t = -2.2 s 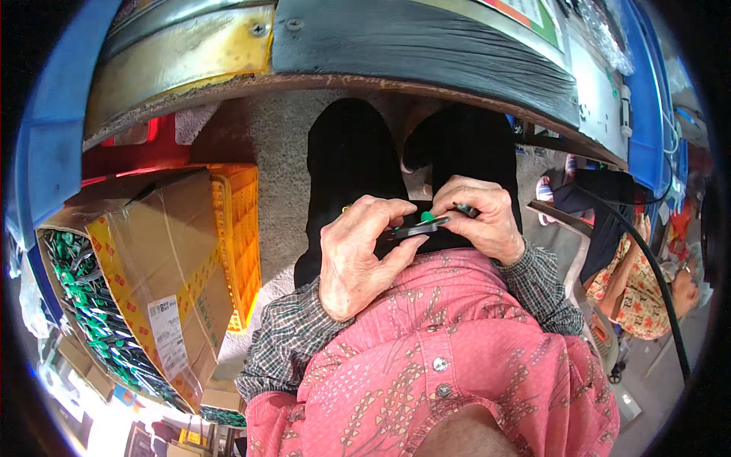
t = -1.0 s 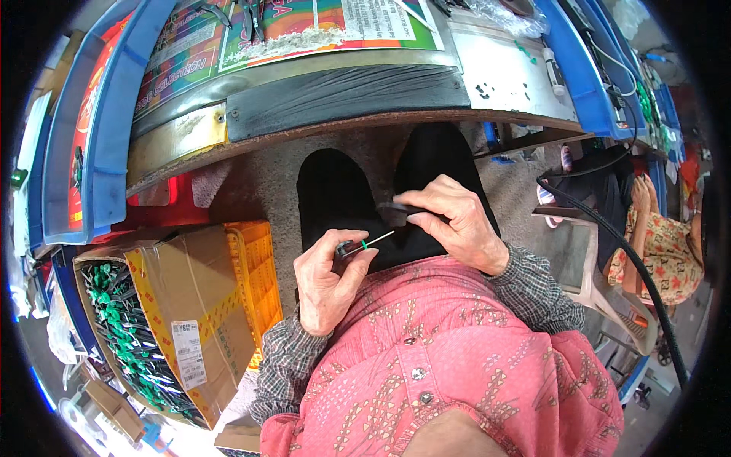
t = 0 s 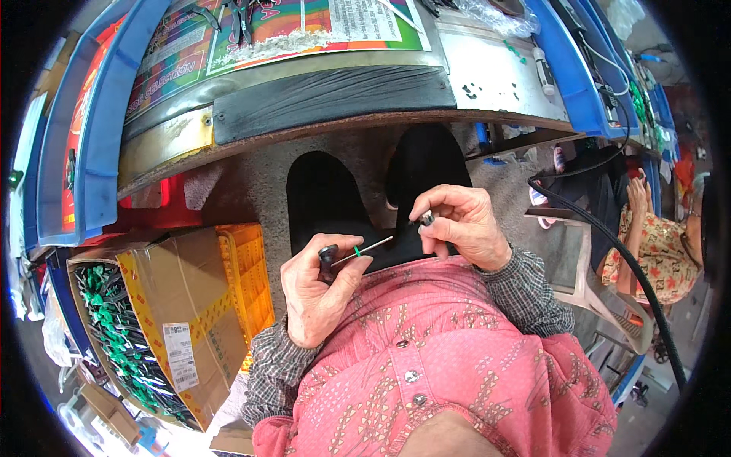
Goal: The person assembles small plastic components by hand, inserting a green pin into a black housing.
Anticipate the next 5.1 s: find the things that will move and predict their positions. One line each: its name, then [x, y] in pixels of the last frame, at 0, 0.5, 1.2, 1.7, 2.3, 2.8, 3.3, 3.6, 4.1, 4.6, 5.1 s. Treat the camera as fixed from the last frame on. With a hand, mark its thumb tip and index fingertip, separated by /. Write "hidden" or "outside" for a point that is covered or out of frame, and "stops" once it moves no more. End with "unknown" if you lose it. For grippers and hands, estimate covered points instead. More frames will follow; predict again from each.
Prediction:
black compass leg with threaded rod and green wheel: [331, 263] [337, 258] [351, 241] [352, 238] [353, 240] [364, 247] [378, 263] [376, 269] [362, 252] [352, 246] [346, 245]
black compass leg with green pin: [424, 219] [430, 217] [433, 213] [432, 215] [429, 219] [421, 218] [407, 221] [403, 227] stops
left hand: [364, 262]/[356, 244] [371, 257]/[365, 240] [384, 243]/[376, 225] [386, 239]/[381, 225] [387, 240]/[379, 224] [382, 251]/[378, 228] [379, 260]/[381, 238] [378, 259]/[382, 239] [378, 252]/[373, 231] [376, 250]/[370, 228] [375, 250]/[367, 228]
right hand: [422, 228]/[413, 213] [424, 239]/[416, 222] [419, 228]/[416, 213] [416, 229]/[412, 213] [415, 230]/[412, 214] [413, 236]/[410, 224] [411, 242]/[406, 233] [408, 245]/[400, 226] [408, 229]/[397, 203] [409, 231]/[393, 213] [401, 232]/[394, 221]

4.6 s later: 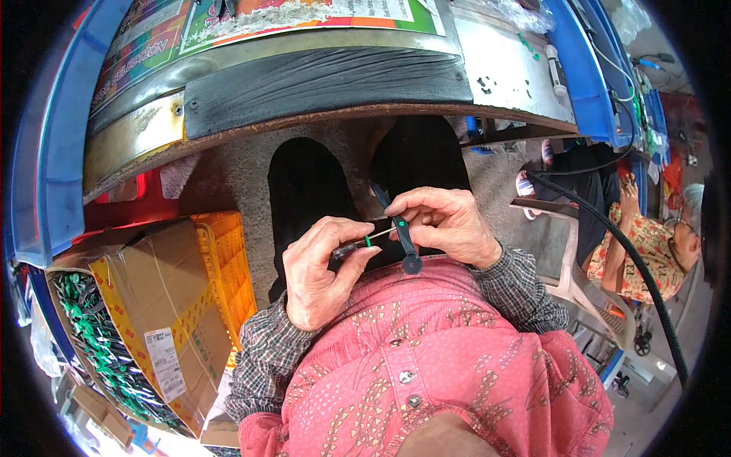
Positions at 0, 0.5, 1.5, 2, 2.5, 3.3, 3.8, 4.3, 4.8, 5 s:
black compass leg with threaded rod and green wheel: [346, 249] [339, 248] [329, 245] [325, 239] [324, 235] [339, 247] [343, 247] [351, 230] [378, 233] [374, 234]
black compass leg with green pin: [400, 226] [398, 230] [392, 220] [391, 216] [388, 212] [388, 201] [380, 190] [380, 172] [393, 166] [390, 168]
left hand: [372, 252]/[367, 230] [371, 252]/[363, 230] [369, 248]/[360, 229] [369, 244]/[359, 223] [362, 239]/[355, 220] [326, 212]/[358, 214] [339, 215]/[346, 188] [363, 213]/[364, 178] [370, 217]/[366, 160] [366, 207]/[348, 151]
right hand: [407, 231]/[390, 212] [399, 233]/[391, 221] [392, 237]/[390, 225] [393, 232]/[390, 222] [390, 231]/[384, 217] [394, 217]/[385, 210] [389, 215]/[385, 195] [371, 259]/[393, 158] [383, 238]/[400, 162] [380, 239]/[399, 165]

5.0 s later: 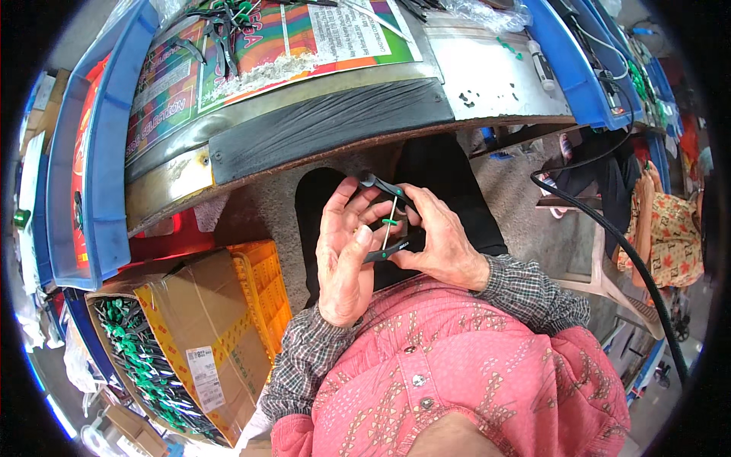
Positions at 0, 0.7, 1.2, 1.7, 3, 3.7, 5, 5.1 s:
black compass leg with threaded rod and green wheel: [385, 251] [377, 261] [374, 264] [373, 264] [369, 263] stops
black compass leg with green pin: [393, 191] [381, 198] [378, 202] [376, 203] [373, 208] [373, 213] [370, 223] [370, 224]
left hand: [369, 229]/[354, 181] [347, 210]/[351, 176] [325, 211]/[346, 187] [320, 211]/[347, 188] [311, 208]/[344, 196] [313, 210]/[342, 198] [310, 205]/[343, 213] [310, 204]/[343, 215]
right hand: [394, 256]/[403, 186] [393, 268]/[393, 193] [389, 272]/[390, 199] [388, 272]/[389, 200] [386, 272]/[383, 206] [385, 273]/[382, 210] [383, 273]/[378, 219] [384, 271]/[378, 221]

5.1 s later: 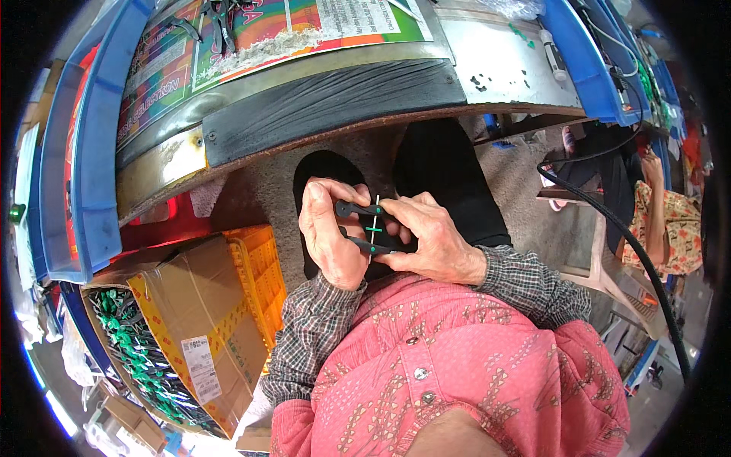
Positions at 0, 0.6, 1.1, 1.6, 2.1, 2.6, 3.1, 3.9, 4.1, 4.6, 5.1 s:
black compass leg with green pin: [372, 210] [373, 218] [377, 222] [377, 228] [376, 231] [378, 221] [379, 224] [376, 227] stops
left hand: [309, 189]/[344, 200] [307, 184]/[343, 204] [300, 186]/[345, 199] [298, 190]/[346, 197] [298, 188]/[353, 186] [362, 225]/[352, 203] [360, 220]/[355, 203] [341, 208]/[353, 208] [341, 210]/[353, 209] [346, 212]/[357, 209] [346, 211]/[355, 206]
right hand: [385, 260]/[381, 207] [385, 258]/[377, 220] [384, 254]/[385, 230] [383, 259]/[386, 234] [384, 245]/[387, 247] [386, 234]/[385, 234] [383, 239]/[381, 239] [380, 246]/[380, 243] [381, 243]/[377, 239] [373, 237]/[372, 237] [373, 244]/[371, 234]

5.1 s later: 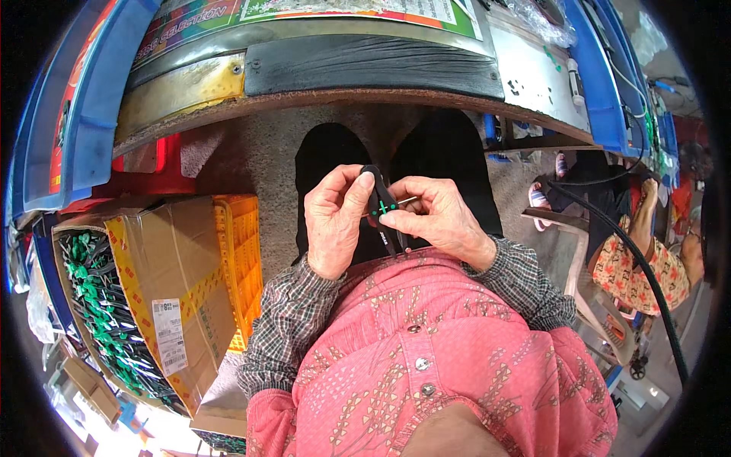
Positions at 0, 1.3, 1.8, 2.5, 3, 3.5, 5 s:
left hand: [368, 180]/[375, 177] [367, 177]/[374, 179] [360, 181]/[368, 175] [385, 227]/[385, 221] [378, 226]/[378, 223] [370, 229]/[371, 226] [358, 181]/[363, 181]
right hand: [387, 219]/[384, 209] [387, 226]/[384, 207] [392, 219]/[388, 211] [392, 217]/[385, 211] [393, 217]/[387, 210] [397, 218]/[392, 212] [406, 203]/[370, 224]

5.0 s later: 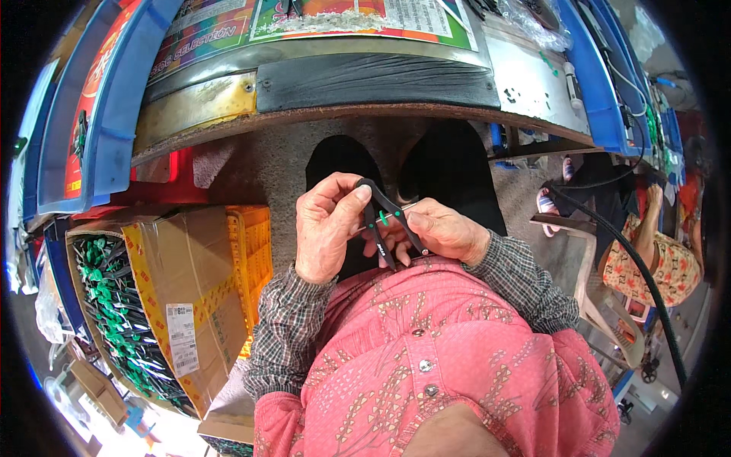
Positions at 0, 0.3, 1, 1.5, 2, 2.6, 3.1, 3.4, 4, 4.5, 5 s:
black compass leg with threaded rod and green wheel: [373, 227] [374, 229] [370, 209] [376, 211] [375, 217] [375, 217] [375, 216] [375, 216] [374, 215] [366, 219] [368, 217]
black compass leg with green pin: [397, 215] [398, 215] [390, 190] [393, 190] [390, 192] [388, 194] [386, 197] [387, 200] [384, 201] [379, 206] [381, 207]
left hand: [363, 190]/[368, 190] [366, 190]/[371, 190] [354, 179]/[356, 179] [359, 186]/[364, 170] [358, 196]/[362, 175] [353, 199]/[355, 176] [350, 201]/[352, 174] [352, 205]/[354, 176] [351, 203]/[352, 179] [341, 197]/[353, 180] [351, 184]/[362, 174]
right hand: [409, 211]/[375, 232] [414, 216]/[371, 239] [384, 244]/[399, 185] [390, 234]/[402, 184] [389, 242]/[399, 188] [388, 236]/[397, 189] [388, 238]/[396, 194] [390, 235]/[396, 198] [389, 234]/[393, 202] [391, 231]/[383, 221] [389, 226]/[381, 230]

